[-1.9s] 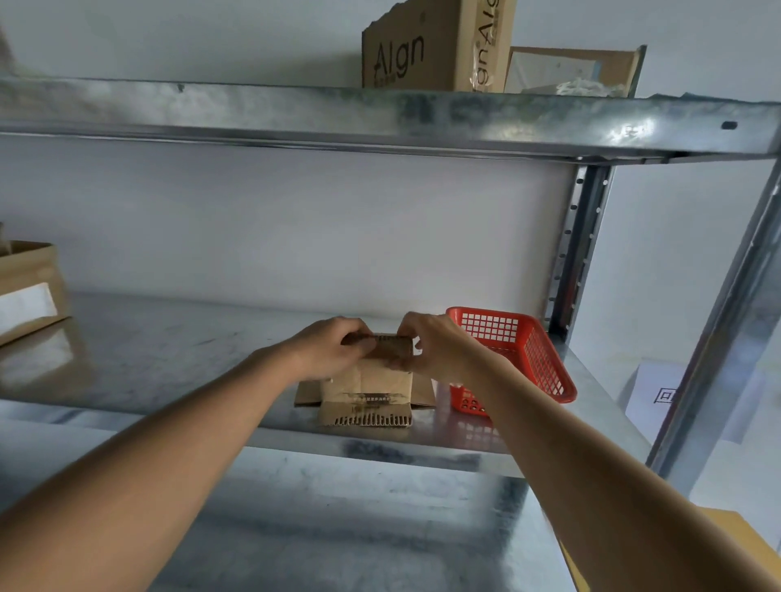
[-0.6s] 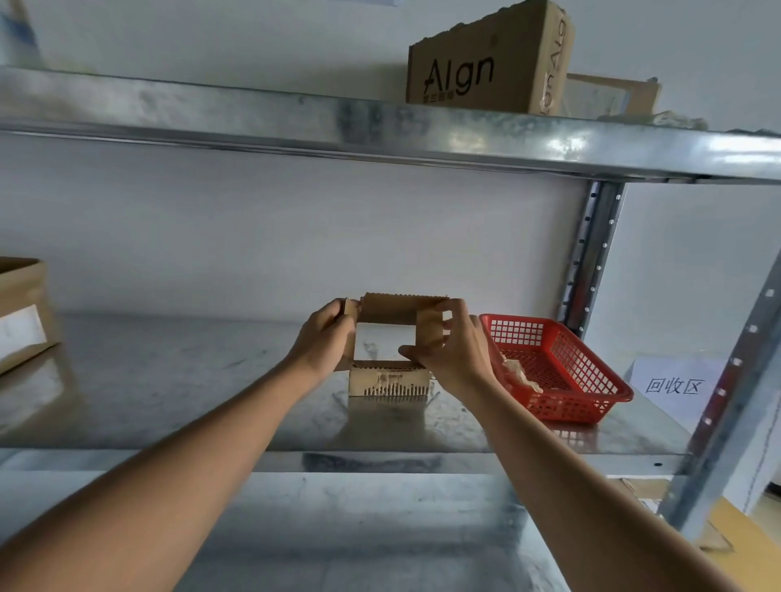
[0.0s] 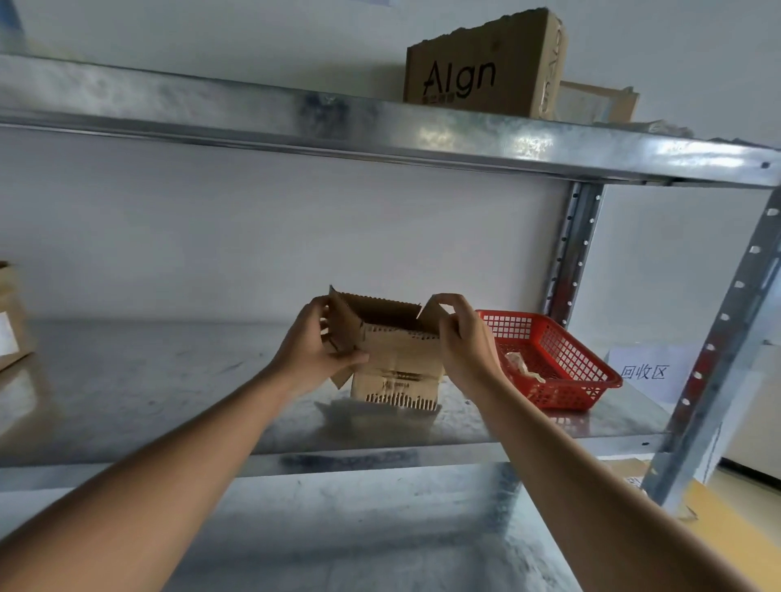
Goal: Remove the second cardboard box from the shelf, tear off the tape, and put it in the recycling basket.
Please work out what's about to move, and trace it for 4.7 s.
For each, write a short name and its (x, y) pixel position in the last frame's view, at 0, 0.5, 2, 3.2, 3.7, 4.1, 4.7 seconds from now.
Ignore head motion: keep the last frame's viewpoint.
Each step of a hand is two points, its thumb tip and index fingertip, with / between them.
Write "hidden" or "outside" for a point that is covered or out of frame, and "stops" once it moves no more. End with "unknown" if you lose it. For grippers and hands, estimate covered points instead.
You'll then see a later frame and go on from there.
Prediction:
small cardboard box with serrated flaps: (390, 352) (375, 346) outside outside (717, 483) (650, 474) (628, 482)
left hand: (367, 361)/(341, 308) (359, 328)/(310, 287) outside (768, 506)/(737, 479) (695, 468)/(667, 449) (638, 478)/(616, 461) (627, 490)/(615, 473)
right hand: (448, 314)/(434, 303) (414, 340)/(445, 289) outside outside (740, 488)/(722, 462) (664, 476)/(656, 456) (641, 484)/(628, 477)

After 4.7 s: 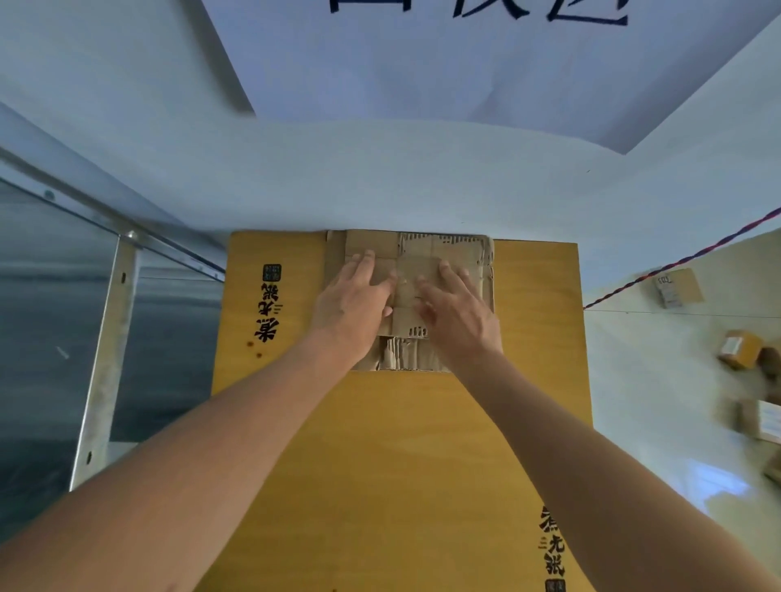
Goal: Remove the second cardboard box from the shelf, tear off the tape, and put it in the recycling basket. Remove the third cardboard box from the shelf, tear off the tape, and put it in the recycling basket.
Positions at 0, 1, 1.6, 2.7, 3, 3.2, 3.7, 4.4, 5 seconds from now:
small cardboard box with serrated flaps: (412, 286) (407, 288) (379, 282) stops
left hand: (386, 305)/(394, 267) (323, 311)/(367, 295) outside unknown
right hand: (422, 301)/(418, 278) (416, 333)/(424, 288) unknown

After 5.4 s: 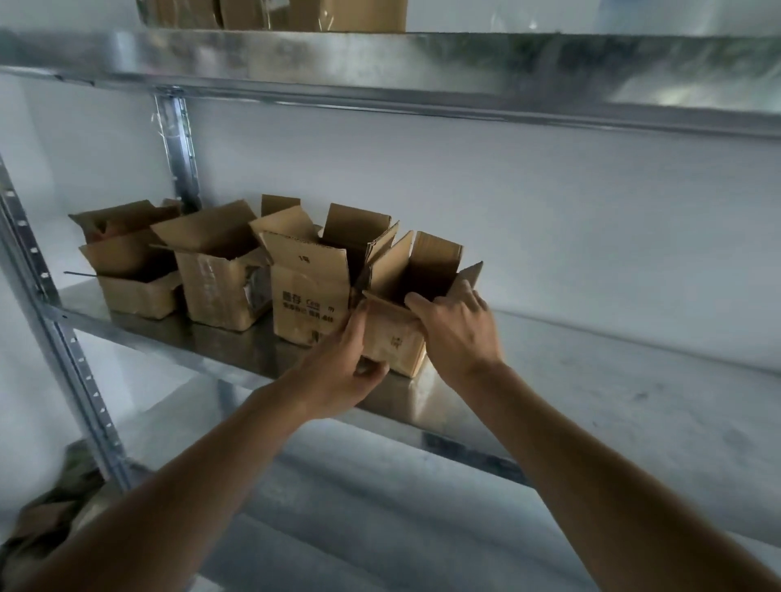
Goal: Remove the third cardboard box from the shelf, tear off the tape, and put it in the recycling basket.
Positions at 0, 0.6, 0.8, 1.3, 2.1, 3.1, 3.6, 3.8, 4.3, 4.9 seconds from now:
small cardboard box with white label: (409, 311) (497, 331) (538, 333) (676, 371) outside outside outside outside outside outside
left hand: (391, 360)/(379, 296) (481, 341)/(456, 304) (544, 320)/(497, 293) (724, 358)/(715, 322) outside outside outside outside outside outside
right hand: (426, 323)/(414, 306) (555, 328)/(540, 299) (610, 363)/(610, 315) outside outside outside outside outside outside outside

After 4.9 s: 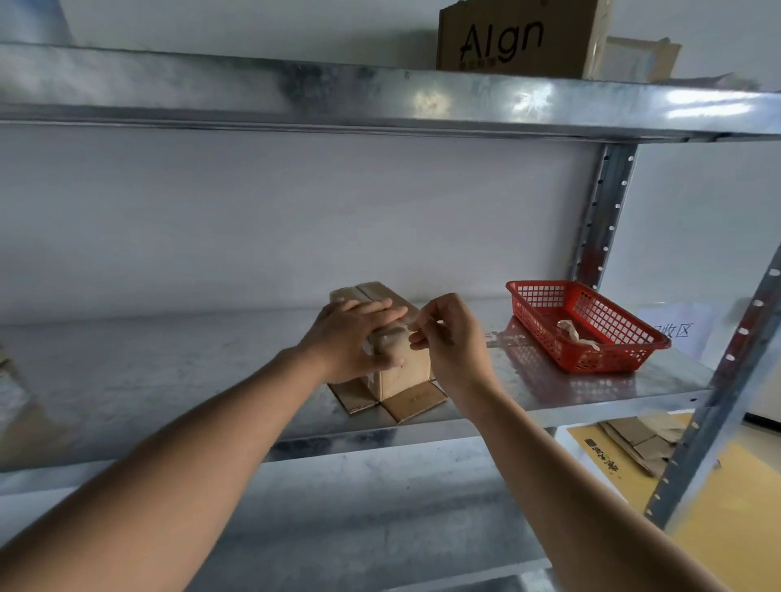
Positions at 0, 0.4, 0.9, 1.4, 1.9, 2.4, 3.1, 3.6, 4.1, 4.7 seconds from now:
small cardboard box with white label: (383, 347) (389, 340) (378, 336) (380, 333) (382, 334) (378, 331) (446, 332) (486, 334) (485, 333) (468, 338)
left hand: (404, 360)/(404, 302) (415, 359)/(409, 297) (410, 360)/(401, 294) (419, 356)/(405, 295) (422, 358)/(404, 298) (415, 352)/(404, 291) (484, 354)/(463, 291) (519, 354)/(493, 292) (511, 352)/(491, 292) (496, 346)/(467, 301)
right hand: (427, 319)/(425, 322) (448, 330)/(443, 329) (414, 335)/(409, 333) (423, 313)/(415, 307) (408, 329)/(398, 314) (405, 335)/(400, 333) (504, 291)/(504, 287) (593, 319)/(570, 318) (550, 304)/(533, 297) (489, 330)/(491, 315)

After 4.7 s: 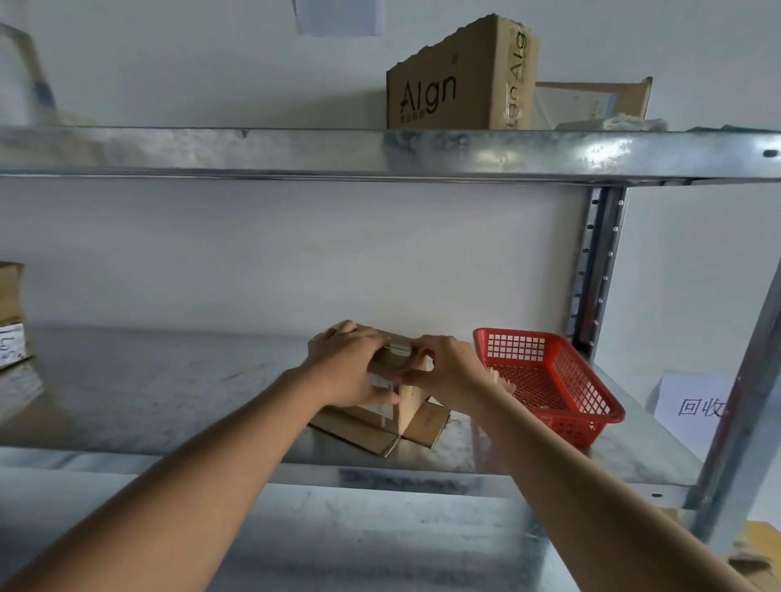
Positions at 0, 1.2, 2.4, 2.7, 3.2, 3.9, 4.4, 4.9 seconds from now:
small cardboard box with white label: (376, 381) (328, 381) (350, 391) (357, 392) (354, 389) (346, 392) (349, 387) (359, 384)
strip of clear packing tape: hidden hidden (367, 363) (351, 361) (357, 347) (337, 361) (348, 361) (359, 360)
left hand: (401, 393)/(390, 343) (340, 334)/(346, 336) (369, 336)/(384, 334) (373, 340)/(377, 335) (357, 339)/(371, 336) (357, 338)/(375, 332) stops
right hand: (392, 374)/(406, 360) (342, 394)/(347, 354) (379, 355)/(378, 355) (372, 354)/(370, 359) (362, 343)/(366, 344) (359, 378)/(334, 369) (331, 383)/(327, 384) (361, 369)/(369, 358)

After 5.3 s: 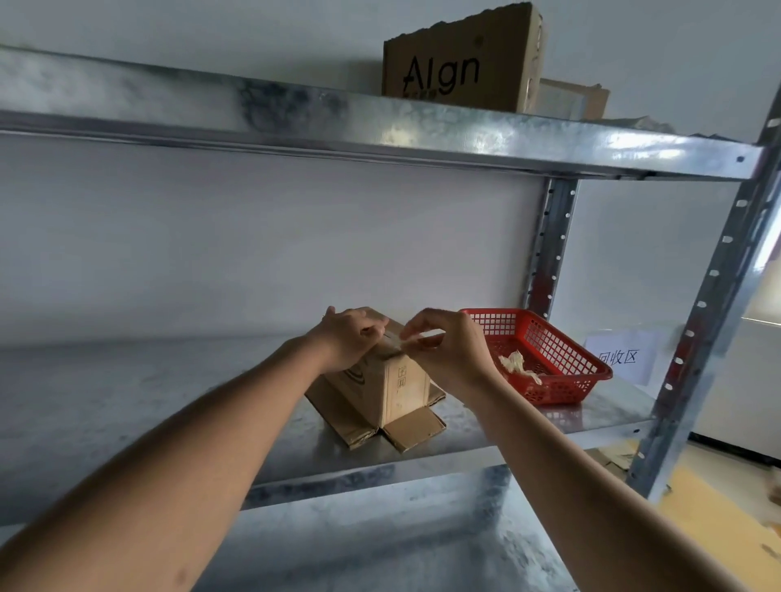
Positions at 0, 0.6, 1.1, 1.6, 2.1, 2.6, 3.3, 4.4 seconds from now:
small cardboard box with white label: (378, 375) (378, 375) (380, 375) (426, 378) (442, 370) (444, 372) (447, 371) (398, 375)
strip of clear packing tape: (397, 336) (406, 353) (408, 341) (484, 336) (497, 353) (499, 355) (505, 353) (512, 363)
left hand: (366, 326)/(379, 319) (378, 323)/(387, 317) (388, 328)/(385, 316) (449, 332)/(435, 320) (454, 330)/(453, 315) (452, 334)/(452, 316) (455, 337)/(455, 317) (411, 328)/(385, 336)
right hand: (408, 346)/(403, 334) (418, 363)/(408, 342) (409, 338)/(422, 349) (481, 335)/(490, 310) (505, 341)/(506, 348) (512, 351)/(501, 342) (503, 345)/(504, 334) (450, 350)/(439, 337)

